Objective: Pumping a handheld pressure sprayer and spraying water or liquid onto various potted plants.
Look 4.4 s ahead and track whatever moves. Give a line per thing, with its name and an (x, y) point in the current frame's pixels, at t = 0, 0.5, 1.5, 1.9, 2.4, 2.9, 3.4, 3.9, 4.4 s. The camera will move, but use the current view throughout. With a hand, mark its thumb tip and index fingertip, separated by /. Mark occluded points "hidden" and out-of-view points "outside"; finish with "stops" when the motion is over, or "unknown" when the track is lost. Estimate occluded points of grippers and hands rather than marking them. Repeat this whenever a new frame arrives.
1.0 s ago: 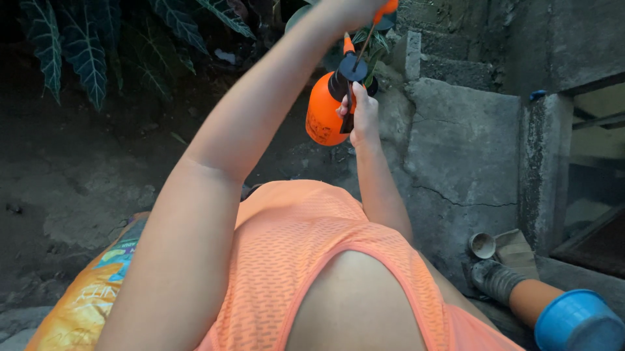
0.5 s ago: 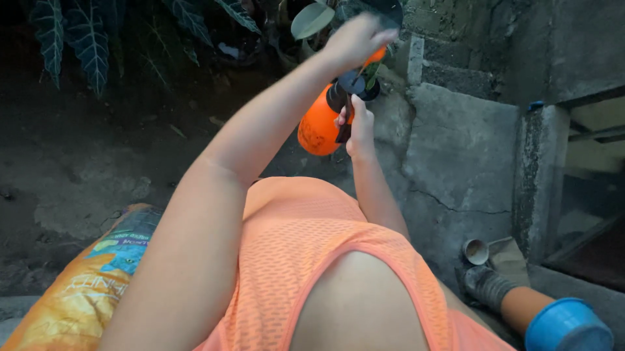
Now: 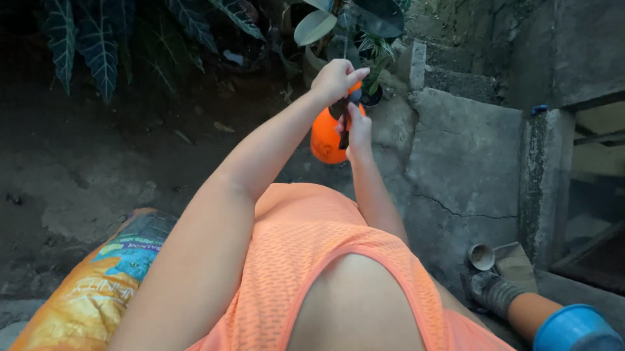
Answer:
orange pressure sprayer: (332, 129) (332, 135) (346, 98) (372, 98) (491, 80) (492, 77) (464, 53) (441, 68) (404, 101)
left hand: (369, 70)/(349, 80) (361, 73)/(344, 84) (400, 32)/(382, 45) (405, 45)/(390, 56) (525, 13)/(508, 30) (517, 33)/(504, 45) (481, 37)/(471, 41) (451, 56)/(443, 57) (413, 86)/(410, 91)
right hand: (353, 103)/(344, 115) (346, 112)/(338, 124) (363, 94)/(353, 106) (386, 84)/(377, 96) (499, 68)/(477, 84) (510, 57)/(496, 74) (462, 74)/(460, 74) (443, 79)/(440, 81) (406, 109)/(405, 112)

